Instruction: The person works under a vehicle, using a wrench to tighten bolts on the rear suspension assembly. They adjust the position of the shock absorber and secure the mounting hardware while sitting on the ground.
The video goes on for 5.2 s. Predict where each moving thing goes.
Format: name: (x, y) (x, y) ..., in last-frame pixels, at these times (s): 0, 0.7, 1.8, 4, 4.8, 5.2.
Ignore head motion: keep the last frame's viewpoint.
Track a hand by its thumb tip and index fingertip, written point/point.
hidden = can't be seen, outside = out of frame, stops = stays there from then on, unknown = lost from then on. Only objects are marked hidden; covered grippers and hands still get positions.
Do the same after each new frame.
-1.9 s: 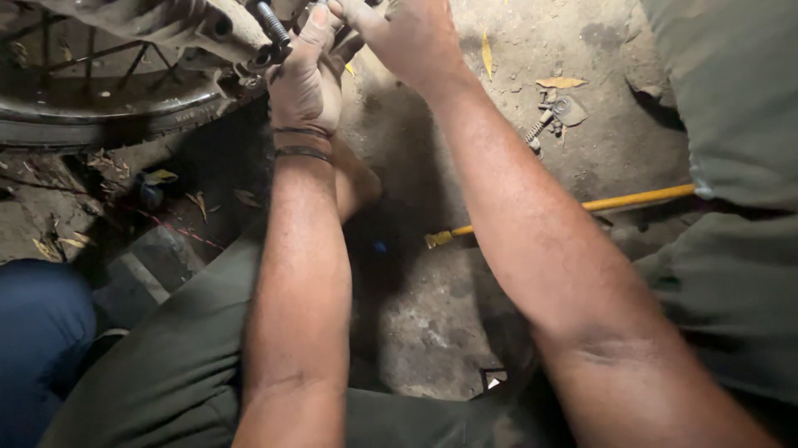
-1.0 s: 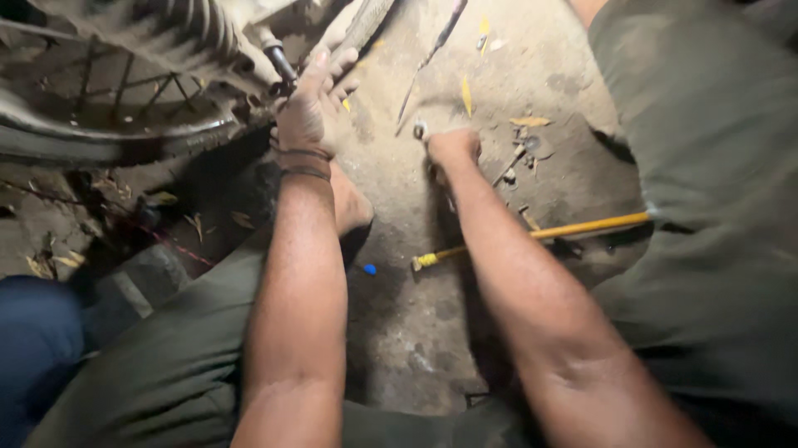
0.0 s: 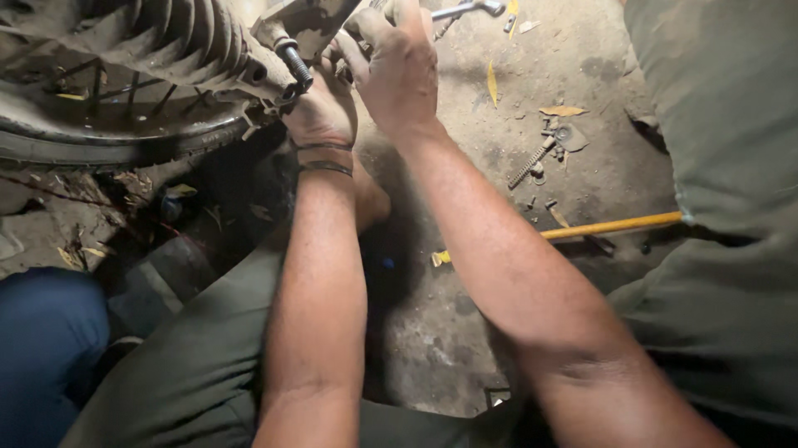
silver ring wrench: (436, 15) (432, 15) (409, 71) hidden (391, 32) (391, 30)
left hand: (298, 54)/(305, 40) (301, 55)/(307, 51) outside (374, 104)/(337, 18) (339, 69)/(338, 36) (358, 67)/(343, 24)
right hand: (342, 39)/(354, 26) (348, 32)/(375, 33) (361, 43)/(364, 53) (337, 43)/(370, 47) (349, 48)/(391, 33) (355, 59)/(346, 64)

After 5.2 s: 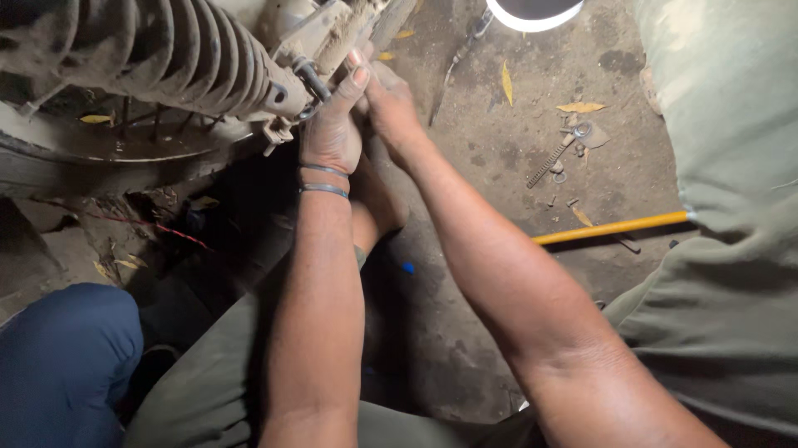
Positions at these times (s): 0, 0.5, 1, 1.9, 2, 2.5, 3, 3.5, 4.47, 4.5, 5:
silver ring wrench: (397, 34) (397, 32) (397, 29) hidden hidden hidden (399, 34) (398, 30) (394, 45) (402, 36) (383, 66)
right hand: (363, 65)/(354, 69) (352, 54)/(362, 63) (360, 54)/(397, 21) (357, 62)/(344, 81) (357, 64)/(360, 84) (354, 56)/(355, 62) (360, 55)/(387, 44) (360, 50)/(397, 21) (361, 55)/(395, 54) (363, 54)/(397, 44) (360, 65)/(382, 82)

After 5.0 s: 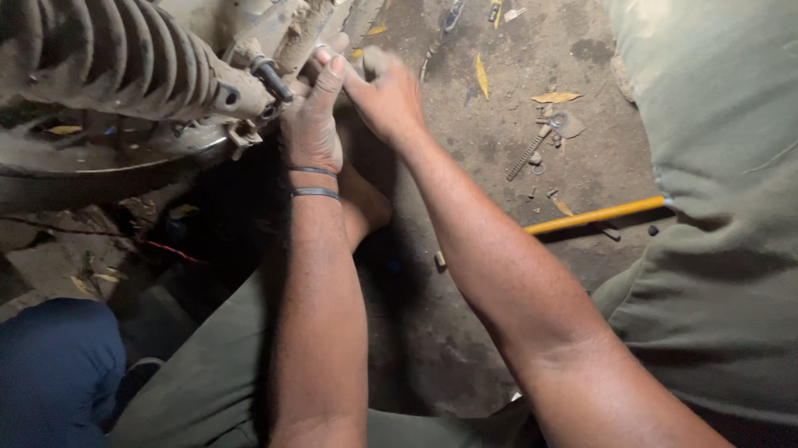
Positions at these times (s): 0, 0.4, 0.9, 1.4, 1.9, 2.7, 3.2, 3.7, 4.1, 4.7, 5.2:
silver ring wrench: (357, 65) (359, 49) (363, 26) (367, 54) hidden hidden hidden (384, 30) (372, 30) (387, 40) (387, 29)
right hand: (333, 65)/(357, 82) (325, 52)/(327, 73) (333, 54)/(368, 34) (328, 55)/(367, 56) (328, 59)/(324, 80) (326, 58)/(350, 74) (329, 57)/(322, 83) (323, 43)/(354, 46) (330, 51)/(366, 40) (332, 49)/(370, 49) (332, 46)/(369, 24)

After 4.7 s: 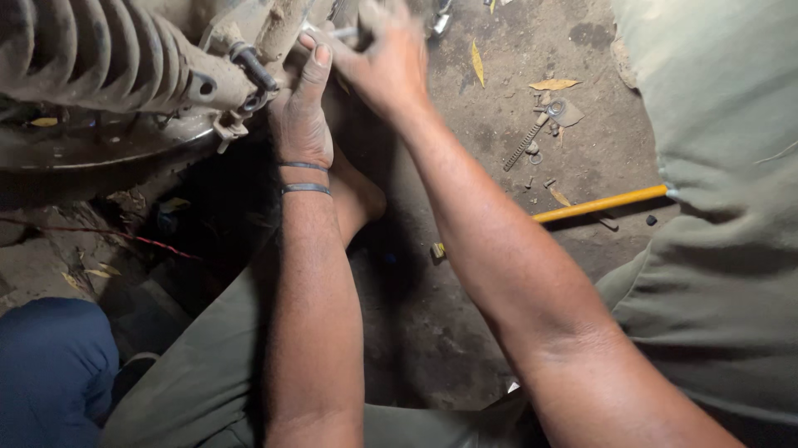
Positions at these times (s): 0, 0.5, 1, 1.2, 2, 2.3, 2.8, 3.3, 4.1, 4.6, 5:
silver ring wrench: (372, 31) (371, 20) (369, 42) (374, 23) (373, 18) (371, 30) (360, 67) (382, 28) (387, 25) (373, 12) (380, 30)
left hand: (321, 52)/(307, 34) (319, 52)/(304, 31) (321, 51)/(307, 28) (318, 56)/(304, 42) (328, 52)/(314, 31) (322, 48)/(314, 27) (318, 40)/(320, 19) (316, 37)/(326, 14) (321, 37)/(320, 16) (316, 30)/(313, 25) (326, 32)/(318, 18)
right hand: (315, 41)/(355, 41) (314, 39)/(353, 15) (318, 48)/(361, 52) (312, 40)/(367, 34) (316, 37)/(369, 28) (322, 49)/(359, 33) (327, 64)/(365, 80) (329, 48)/(386, 38) (338, 47)/(389, 30) (326, 42)/(373, 19) (336, 43)/(372, 35)

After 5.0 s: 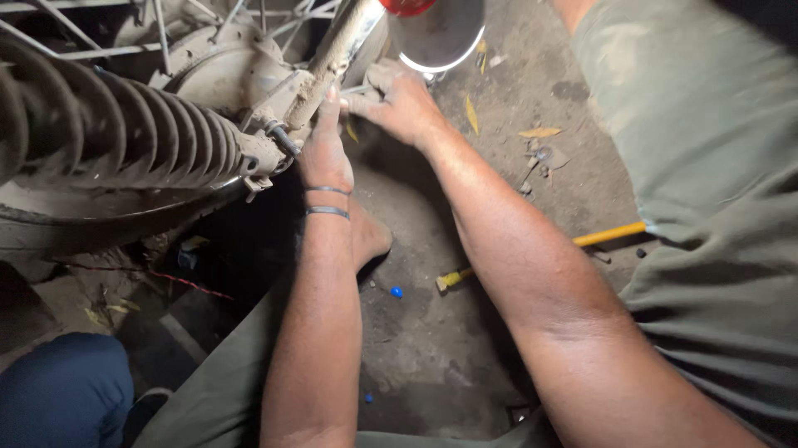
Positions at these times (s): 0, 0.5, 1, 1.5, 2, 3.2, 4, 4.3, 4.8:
silver ring wrench: (377, 87) (373, 76) (368, 61) (431, 94) (431, 217) stops
brake cable with metal rod end: (418, 98) (418, 98) (418, 98) (418, 98) (418, 98) (387, 123) (378, 97) (376, 89) hidden
left hand: (330, 90)/(322, 77) (320, 92)/(317, 74) (321, 94)/(312, 77) (319, 178)/(331, 166) (377, 184)/(372, 174) (317, 142)/(304, 105) (301, 146)/(291, 109) (297, 149)/(287, 114) (282, 141)/(289, 108)
right hand: (338, 99)/(369, 91) (326, 74)/(352, 36) (332, 97)/(341, 44) (354, 161)/(390, 148) (414, 132)/(429, 128) (359, 107)/(352, 95) (336, 92)/(328, 89) (328, 97)/(327, 103) (377, 79)/(371, 82)

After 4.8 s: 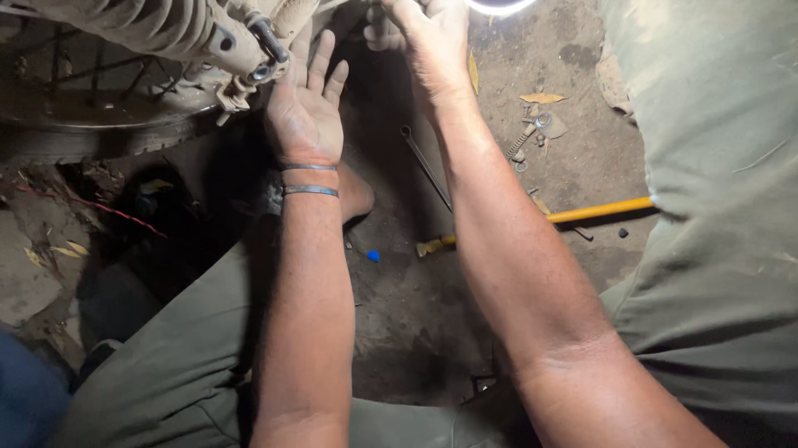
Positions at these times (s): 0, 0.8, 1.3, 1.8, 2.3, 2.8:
left hand: (278, 61)/(288, 28) (267, 56)/(282, 28) (256, 58)/(277, 33) (280, 82)/(297, 62) (260, 74)/(277, 75) (268, 64)/(243, 57)

